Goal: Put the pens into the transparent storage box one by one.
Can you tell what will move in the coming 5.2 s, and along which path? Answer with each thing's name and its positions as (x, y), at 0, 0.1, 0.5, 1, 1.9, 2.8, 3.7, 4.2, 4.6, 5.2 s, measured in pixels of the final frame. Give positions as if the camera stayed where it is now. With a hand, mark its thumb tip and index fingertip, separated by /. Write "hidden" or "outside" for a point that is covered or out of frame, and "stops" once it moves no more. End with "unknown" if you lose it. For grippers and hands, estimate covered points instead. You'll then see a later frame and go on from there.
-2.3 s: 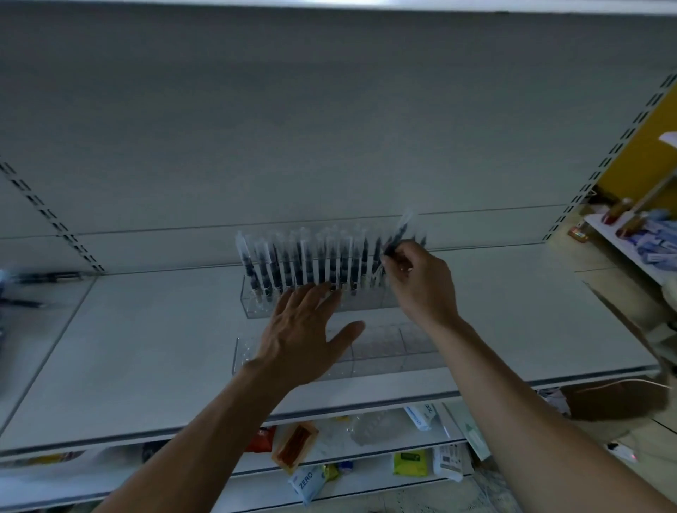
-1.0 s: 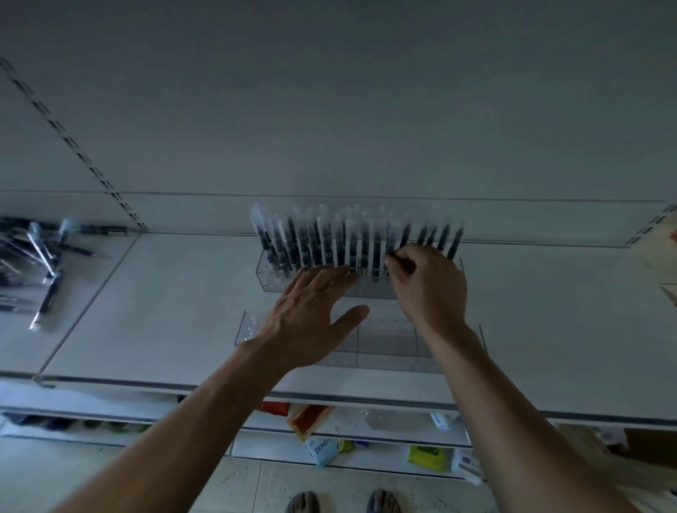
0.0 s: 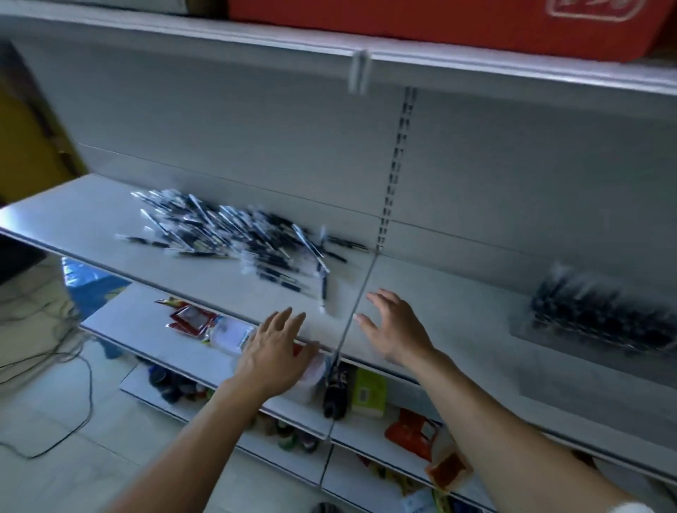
black pen with clear cap: (323, 289) (323, 289) (328, 286) (339, 285) (518, 348) outside outside outside hidden hidden
black pen with clear cap: hidden hidden hidden hidden (470, 314) (657, 330) outside outside outside outside
black pen with clear cap: hidden hidden hidden hidden (483, 300) (666, 327) outside outside outside outside
left hand: (317, 337)/(303, 305) (307, 320)/(293, 289) (287, 275)/(305, 261) (293, 276)/(298, 276) (490, 291)/(502, 289) (664, 331)/(676, 334) outside outside outside outside
right hand: (358, 312)/(367, 291) (333, 296)/(346, 275) (318, 289)/(324, 284) (341, 285)/(341, 280) (515, 348)/(520, 339) outside outside outside outside outside

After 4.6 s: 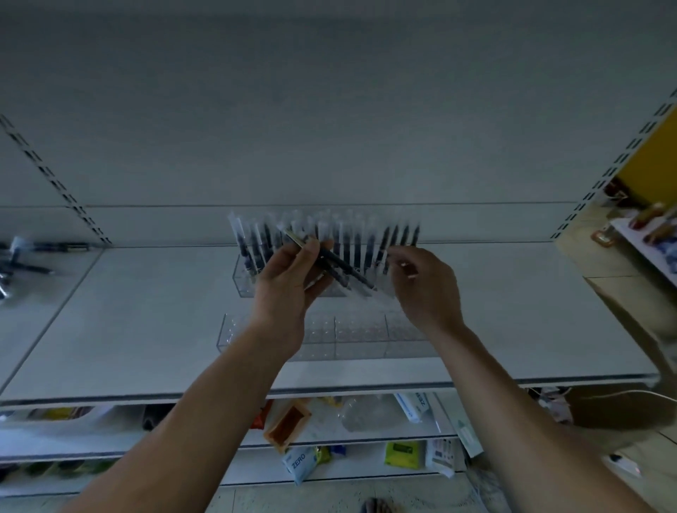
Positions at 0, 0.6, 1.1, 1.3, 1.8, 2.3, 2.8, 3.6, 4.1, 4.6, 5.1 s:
black pen with clear cap: (347, 269) (424, 235) (405, 246) (386, 247) (383, 248) hidden hidden hidden hidden hidden hidden
black pen with clear cap: (320, 261) (349, 263) (334, 268) (334, 267) (340, 261) (366, 255) (432, 236) (405, 245) (402, 247) hidden hidden
left hand: (316, 244)/(321, 247) (350, 252)/(354, 244) (332, 254)/(334, 244) (332, 254)/(334, 244) (338, 251)/(341, 243) (358, 247)/(364, 248) (370, 291)/(351, 258) (367, 295)/(352, 266) (370, 294)/(352, 263) (190, 380)/(187, 325) outside
right hand: (394, 260)/(387, 258) (465, 246)/(468, 242) (421, 228)/(421, 223) (386, 227)/(392, 224) (383, 234)/(386, 238) (424, 262)/(415, 258) (464, 215)/(463, 213) (405, 221)/(403, 221) (400, 230)/(401, 233) (325, 276)/(334, 281) outside/(16, 318)

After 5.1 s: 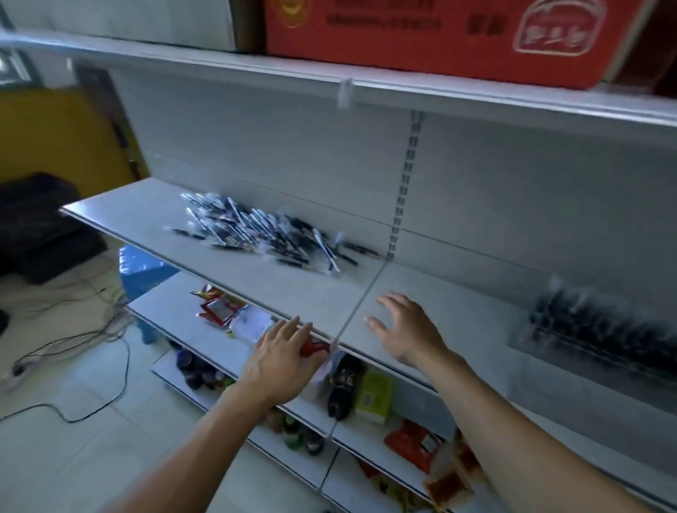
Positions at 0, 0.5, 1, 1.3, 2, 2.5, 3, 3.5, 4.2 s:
black pen with clear cap: (325, 250) (325, 250) (333, 252) (339, 252) (474, 297) outside outside outside hidden
black pen with clear cap: hidden hidden hidden hidden (421, 272) (647, 362) outside outside outside
black pen with clear cap: hidden hidden (306, 266) (304, 259) (422, 260) (643, 359) outside outside outside
left hand: (325, 346)/(312, 315) (302, 273)/(299, 244) (290, 262)/(304, 261) (295, 259)/(303, 255) (425, 266)/(434, 263) (633, 367)/(650, 377) outside outside outside
right hand: (367, 314)/(377, 293) (319, 262)/(333, 243) (336, 274)/(333, 259) (342, 263)/(344, 252) (476, 314)/(460, 308) outside outside outside outside

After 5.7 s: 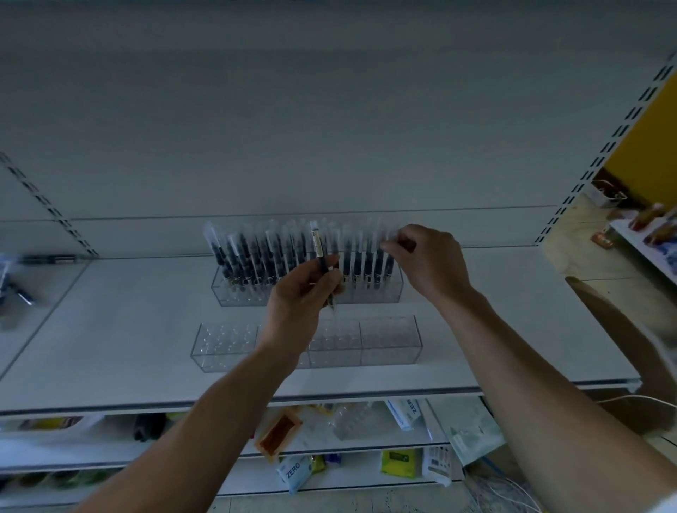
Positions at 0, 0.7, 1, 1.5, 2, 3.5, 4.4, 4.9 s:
black pen with clear cap: (322, 263) (242, 274) (213, 263) (206, 254) (206, 265) hidden hidden hidden
black pen with clear cap: hidden (10, 294) (10, 294) (10, 294) (10, 294) (10, 294) (15, 296) (32, 274)
left hand: (334, 273)/(337, 259) (238, 268)/(254, 271) (201, 290)/(206, 288) (203, 306)/(211, 286) (204, 302)/(210, 284) (12, 380)/(3, 353) outside outside
right hand: (383, 241)/(395, 252) (265, 282)/(266, 273) (239, 243)/(236, 234) (203, 228)/(205, 214) (208, 236)/(211, 239) (35, 331)/(47, 298) (1, 298)/(27, 299) (46, 289)/(53, 290)

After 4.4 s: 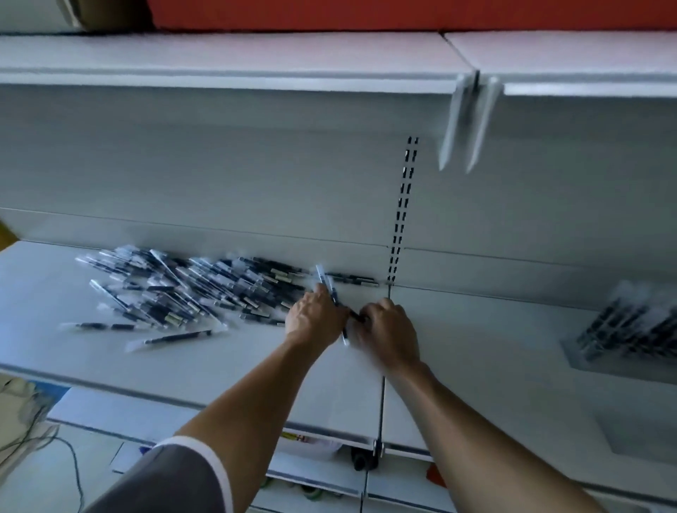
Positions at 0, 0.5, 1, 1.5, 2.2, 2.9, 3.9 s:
black pen with clear cap: (355, 315) (383, 298) (514, 311) outside outside (635, 330) hidden
black pen with clear cap: (336, 301) (347, 283) (494, 299) (646, 346) (634, 327) (645, 335) outside
black pen with clear cap: (324, 287) (339, 283) (484, 301) (622, 352) (607, 338) (621, 343) (625, 349)
left hand: (344, 302)/(321, 293) (341, 297)/(344, 304) (510, 322)/(509, 332) (658, 380)/(656, 390) (627, 353)/(633, 358) (635, 358)/(643, 361) (625, 356)/(627, 369)
right hand: (355, 318)/(362, 319) (407, 317)/(402, 317) (524, 361)/(515, 357) outside outside (640, 328)/(644, 336) outside

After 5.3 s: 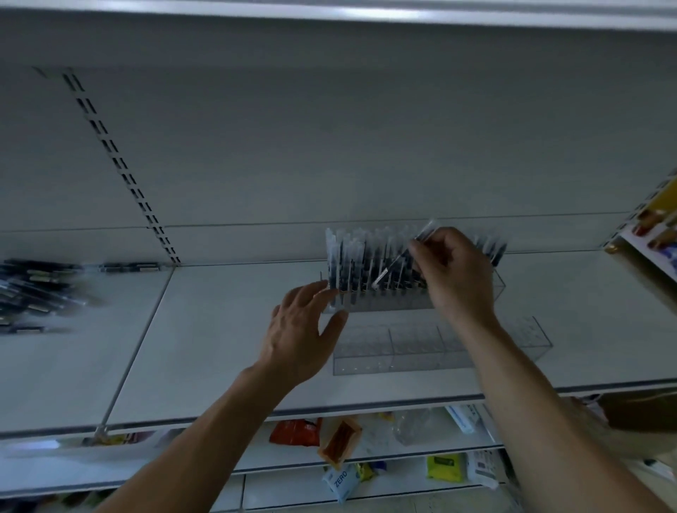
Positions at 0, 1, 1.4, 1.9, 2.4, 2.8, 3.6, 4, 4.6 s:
black pen with clear cap: (403, 255) (361, 277) hidden hidden hidden hidden hidden hidden hidden
black pen with clear cap: hidden hidden hidden hidden (42, 300) (65, 298) (267, 299) (417, 262) (378, 278)
small bunch of black pens: hidden hidden hidden hidden (23, 321) (53, 319) (201, 285) (291, 276) (333, 296)
left hand: (345, 307)/(338, 283) (320, 311)/(313, 286) (176, 366)/(159, 339) (13, 344)/outside outside/(18, 302) (34, 326)/(42, 316) (191, 302)/(197, 294) (276, 297)/(288, 291) (322, 316)/(326, 310)
right hand: (412, 241)/(417, 251) (359, 284)/(363, 289) (202, 340)/(206, 317) (38, 327)/(60, 291) (56, 308)/(57, 303) (77, 313)/(83, 307) (262, 307)/(257, 300) (419, 257)/(416, 260) (374, 264)/(384, 271)

